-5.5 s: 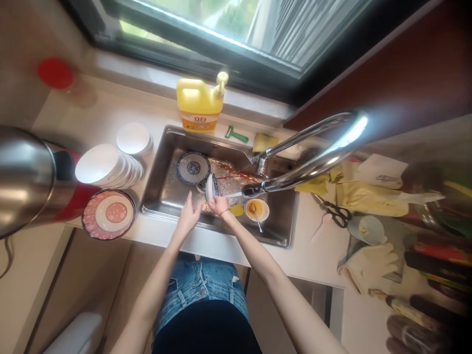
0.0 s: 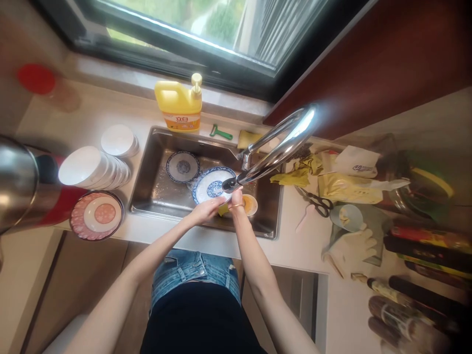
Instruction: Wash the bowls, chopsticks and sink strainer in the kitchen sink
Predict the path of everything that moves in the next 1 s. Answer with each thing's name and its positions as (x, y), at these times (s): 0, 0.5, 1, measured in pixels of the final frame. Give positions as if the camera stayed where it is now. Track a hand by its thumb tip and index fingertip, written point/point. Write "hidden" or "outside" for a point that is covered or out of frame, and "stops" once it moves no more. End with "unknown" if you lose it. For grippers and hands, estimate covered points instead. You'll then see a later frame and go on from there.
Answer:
left hand: (222, 207)/(228, 200) (212, 193)/(212, 190) (214, 188)/(213, 186)
right hand: (232, 179)/(227, 183) (204, 177)/(203, 169) (237, 184)/(232, 183)

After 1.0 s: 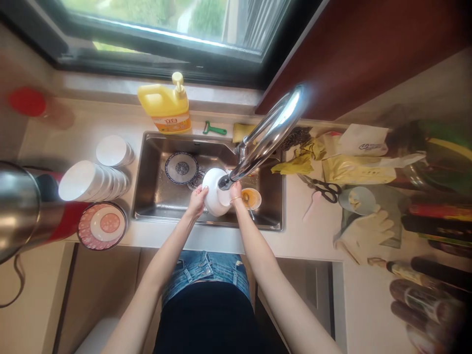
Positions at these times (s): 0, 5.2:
large blue-and-white patterned plate: (217, 192) (311, 206)
left hand: (210, 187)/(210, 186) (181, 181)/(179, 177)
right hand: (236, 179)/(231, 179) (241, 193)/(241, 194)

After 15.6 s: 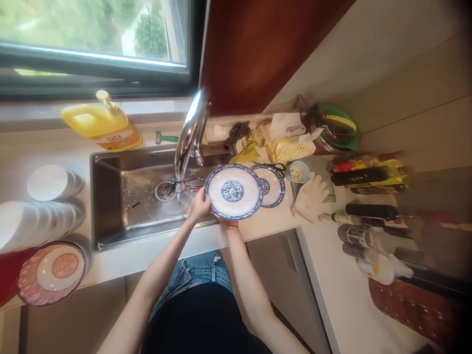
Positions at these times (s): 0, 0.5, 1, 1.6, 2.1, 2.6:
blue-and-white patterned plate: (233, 192) (251, 189) (268, 187) stops
metal spoon: hidden hidden (208, 199) (174, 198) (175, 203) (170, 206)

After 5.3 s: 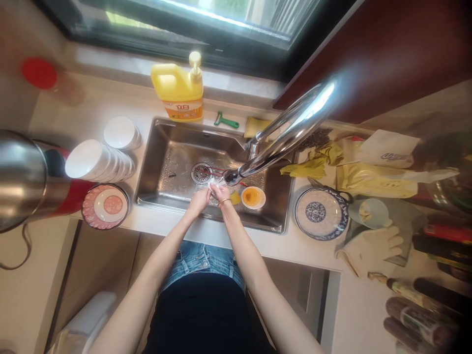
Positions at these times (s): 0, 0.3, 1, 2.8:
left hand: (210, 192)/(210, 195) (213, 194)/(213, 200) (208, 187)/(204, 199) (204, 198)/(206, 205)
right hand: (209, 183)/(213, 186) (219, 181)/(221, 183) (207, 188)/(209, 189) unknown

